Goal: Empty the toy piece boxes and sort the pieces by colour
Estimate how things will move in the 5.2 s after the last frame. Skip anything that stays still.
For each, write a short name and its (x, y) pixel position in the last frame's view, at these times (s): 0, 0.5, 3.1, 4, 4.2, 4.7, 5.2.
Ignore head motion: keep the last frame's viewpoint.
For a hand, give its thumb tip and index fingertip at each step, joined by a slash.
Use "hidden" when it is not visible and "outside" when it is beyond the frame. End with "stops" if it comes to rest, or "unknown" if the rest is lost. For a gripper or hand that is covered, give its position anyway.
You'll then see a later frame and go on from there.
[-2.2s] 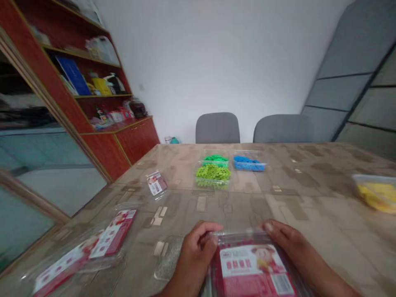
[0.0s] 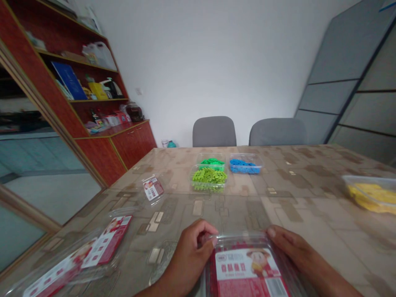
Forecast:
clear box of red toy pieces: (249, 280) (250, 279) (257, 289) (257, 283) (248, 289) (259, 293) (257, 293)
clear lid with red and white label: (247, 268) (249, 269) (251, 272) (239, 247) (237, 249) (244, 262) (245, 263)
left hand: (216, 240)/(217, 240) (223, 239)/(217, 241) outside/(255, 282) (226, 295)/(230, 238) outside/(233, 242) outside/(233, 243) outside/(234, 246)

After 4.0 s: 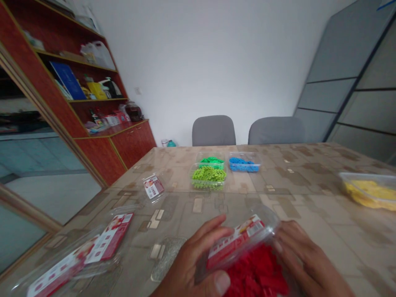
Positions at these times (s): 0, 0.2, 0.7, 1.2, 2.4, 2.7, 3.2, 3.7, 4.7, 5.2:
clear box of red toy pieces: (255, 275) (246, 280) (256, 284) (254, 284) (245, 264) (245, 263) (243, 260) (242, 259) hidden hidden
clear lid with red and white label: (237, 241) (235, 242) (242, 255) (242, 256) (193, 224) (172, 223) (161, 218) (177, 214) (166, 216) (166, 216)
clear lid with brown and white label: (153, 187) (153, 187) (153, 187) (153, 187) (153, 187) (153, 187) (153, 187) (153, 187) (152, 188) (145, 176)
left hand: (224, 285)/(229, 233) (226, 291)/(231, 236) outside/(232, 237) outside/(233, 240) (186, 251)/(188, 217) (167, 244)/(171, 215) (156, 241)/(162, 213) (172, 234)/(174, 214) (151, 170)/(150, 166) (145, 151)/(145, 151)
right hand: (271, 246)/(258, 235) (250, 269)/(235, 254) (262, 269)/(248, 256) (261, 265)/(256, 258) (258, 236)/(260, 243) (254, 241)/(262, 251) (254, 246)/(257, 256) (254, 245)/(260, 257) unknown

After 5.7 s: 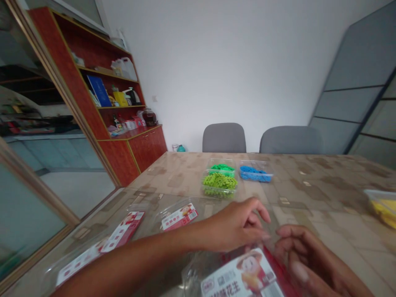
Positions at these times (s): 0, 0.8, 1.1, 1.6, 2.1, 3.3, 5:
clear box of red toy pieces: (277, 276) (266, 287) (258, 286) (259, 283) (261, 285) (261, 281) (265, 286)
clear lid with brown and white label: (241, 279) (267, 261) (255, 274) (257, 272) (258, 273) stops
left hand: (272, 242)/(271, 228) (223, 240)/(223, 233) (222, 245)/(223, 241) (228, 241)/(225, 240) (229, 236)/(225, 240) (230, 231)/(222, 246) (241, 289)/(248, 249)
right hand: (293, 259)/(276, 242) (297, 239)/(287, 222) (281, 254)/(277, 242) (279, 243)/(275, 248) (275, 234)/(282, 255) (258, 227)/(266, 246) (298, 292)/(285, 236)

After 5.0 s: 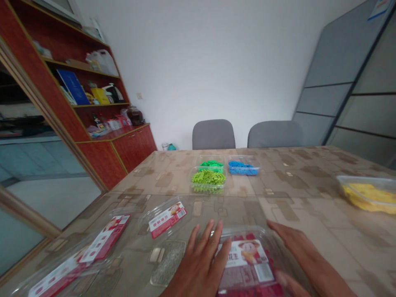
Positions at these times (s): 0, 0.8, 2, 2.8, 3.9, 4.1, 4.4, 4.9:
clear box of red toy pieces: (249, 274) (242, 269) (310, 193) (311, 186) stops
clear lid with brown and white label: (244, 262) (237, 260) (308, 184) (311, 178) stops
left hand: (229, 280)/(235, 241) (216, 270)/(227, 240) (313, 207)/(288, 178) (298, 286)/(297, 243) (184, 246)/(194, 220) (194, 258)/(206, 241) (230, 239)/(238, 212) (259, 220)/(257, 203)
right hand: (279, 275)/(268, 225) (247, 268)/(227, 237) (324, 196)/(305, 182) (302, 193)/(288, 176) (251, 185)/(247, 186) (246, 183)/(243, 181) (251, 165)/(253, 161) (253, 169)/(254, 167)

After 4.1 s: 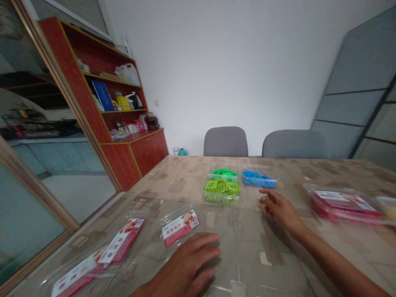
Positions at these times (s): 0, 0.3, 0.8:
left hand: (208, 275)/(222, 257) (249, 258)/(257, 229) (280, 240)/(277, 219)
right hand: (263, 196)/(258, 192) (268, 176)/(269, 171) (270, 181)/(271, 178)

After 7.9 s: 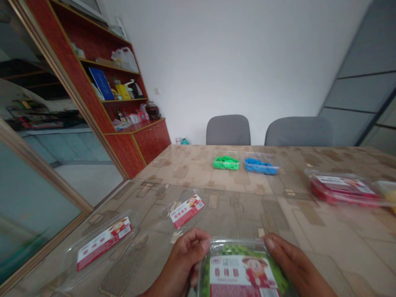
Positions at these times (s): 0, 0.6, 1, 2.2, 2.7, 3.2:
clear box of lime green toy pieces: (243, 278) (243, 275) (246, 271) (249, 274) (249, 270) (332, 261)
clear lid with red and white label: (241, 273) (242, 270) (245, 267) (247, 270) (247, 267) (330, 250)
left hand: (209, 239)/(209, 245) (211, 239)/(208, 245) (230, 276)/(236, 245) (224, 275)/(237, 245) (218, 279)/(236, 258) outside/(312, 227)
right hand: (264, 238)/(262, 259) (252, 229)/(268, 249) (258, 239)/(250, 236) unknown

